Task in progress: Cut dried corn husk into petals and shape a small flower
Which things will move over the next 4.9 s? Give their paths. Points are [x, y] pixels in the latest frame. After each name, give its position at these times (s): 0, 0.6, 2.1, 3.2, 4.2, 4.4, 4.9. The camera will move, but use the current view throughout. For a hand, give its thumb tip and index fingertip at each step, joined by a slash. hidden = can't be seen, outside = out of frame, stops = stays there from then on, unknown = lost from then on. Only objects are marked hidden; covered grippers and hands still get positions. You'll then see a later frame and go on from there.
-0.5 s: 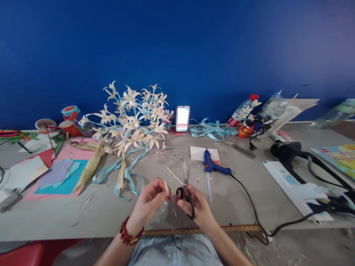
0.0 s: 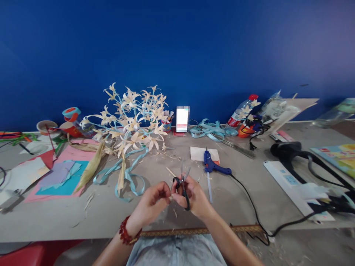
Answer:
black-handled scissors: [183, 186] [178, 196] [179, 198] [173, 200] stops
small corn husk petal piece: [170, 196] [166, 189] [162, 187] [166, 171] stops
left hand: [171, 197]/[167, 200] [166, 188]/[165, 192] [163, 185]/[161, 188] [168, 173]/[169, 169] [161, 174]/[162, 177] stops
right hand: [170, 197]/[176, 186] [171, 205]/[178, 201] [172, 205]/[182, 204] [170, 171]/[167, 172] [171, 176]/[168, 177] [171, 173]/[168, 174] [171, 175]/[168, 177]

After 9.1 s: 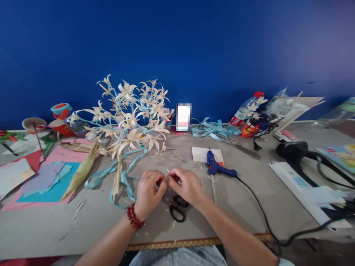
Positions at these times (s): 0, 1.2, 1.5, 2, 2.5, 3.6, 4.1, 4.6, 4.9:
small corn husk petal piece: [167, 175] [168, 173] [168, 173] [169, 180] [170, 177] [156, 155] [159, 157] hidden hidden
left hand: [164, 179]/[165, 185] [162, 178]/[163, 183] [163, 177]/[168, 176] [167, 179]/[166, 183] [164, 176]/[166, 175] [155, 157]/[157, 158] [156, 158]/[158, 159] [138, 159]/[140, 160] [121, 182]/[125, 182]
right hand: [170, 179]/[170, 180] [179, 170]/[177, 171] [172, 173]/[173, 178] [171, 181]/[172, 183] [173, 178]/[174, 179] [178, 165]/[179, 171] [181, 162]/[180, 168] [182, 161]/[182, 167] [199, 157]/[195, 161]

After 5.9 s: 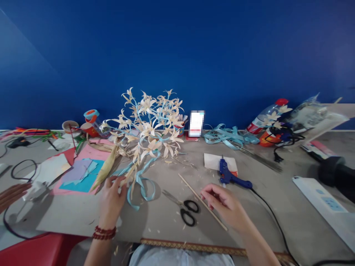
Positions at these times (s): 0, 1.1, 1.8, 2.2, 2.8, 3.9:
long dried corn husk strip: [128, 175] [139, 194] [192, 193] [208, 195] [201, 192] [191, 190]
left hand: [126, 183]/[126, 179] [135, 207]/[134, 203] [185, 210]/[182, 213] [190, 214]/[190, 211] [186, 210]/[185, 214] [184, 202]/[184, 207]
right hand: [203, 192]/[203, 199] [185, 206]/[185, 212] [188, 204]/[192, 210] [196, 200]/[196, 204] [189, 201]/[190, 204] [189, 207]/[192, 211]

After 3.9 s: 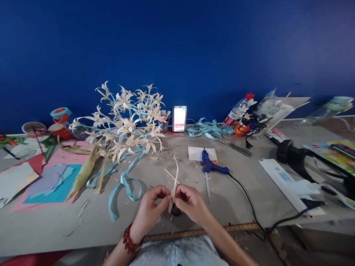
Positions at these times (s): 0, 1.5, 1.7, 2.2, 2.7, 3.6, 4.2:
thin wooden stick: [172, 177] [172, 177] [172, 177] [172, 177] [172, 177] [181, 187] [183, 187]
long dried corn husk strip: [175, 183] [216, 172] [200, 175] [182, 177] [197, 176] [185, 182] [189, 185]
left hand: [170, 195]/[169, 199] [104, 183]/[100, 178] [130, 188]/[132, 185] [175, 195]/[174, 201] [175, 197]/[173, 199] [162, 188]/[161, 190] [166, 189]/[165, 194]
right hand: [174, 198]/[177, 202] [211, 184]/[216, 186] [195, 184]/[198, 189] [179, 193]/[178, 191] [177, 189]/[181, 189] [186, 187]/[185, 190] [184, 187]/[185, 189]

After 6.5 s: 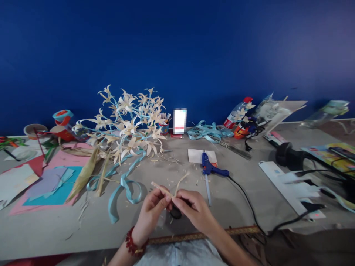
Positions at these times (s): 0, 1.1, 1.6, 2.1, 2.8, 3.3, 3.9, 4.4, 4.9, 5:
thin wooden stick: [171, 197] [188, 191] [188, 192] [187, 195] [192, 192] [191, 191] [174, 198] stops
long dried corn husk strip: [180, 182] [191, 173] [194, 176] [191, 182] [193, 186] [207, 195] [198, 186] [175, 186] [178, 181] [177, 181]
left hand: [170, 196]/[170, 200] [176, 199]/[176, 204] [171, 200]/[172, 208] [169, 204]/[169, 210] [166, 193]/[173, 207] [170, 198]/[168, 205] [170, 200]/[172, 205] [171, 204]/[174, 210] [171, 201]/[171, 204] [171, 202]/[171, 205]
right hand: [173, 197]/[175, 210] [176, 194]/[177, 197] [175, 194]/[180, 200] [177, 197]/[182, 203] [181, 193]/[184, 200] [184, 206]/[178, 191] [175, 198]/[176, 213] [175, 198]/[183, 219] [176, 198]/[179, 217] [175, 198]/[180, 216]

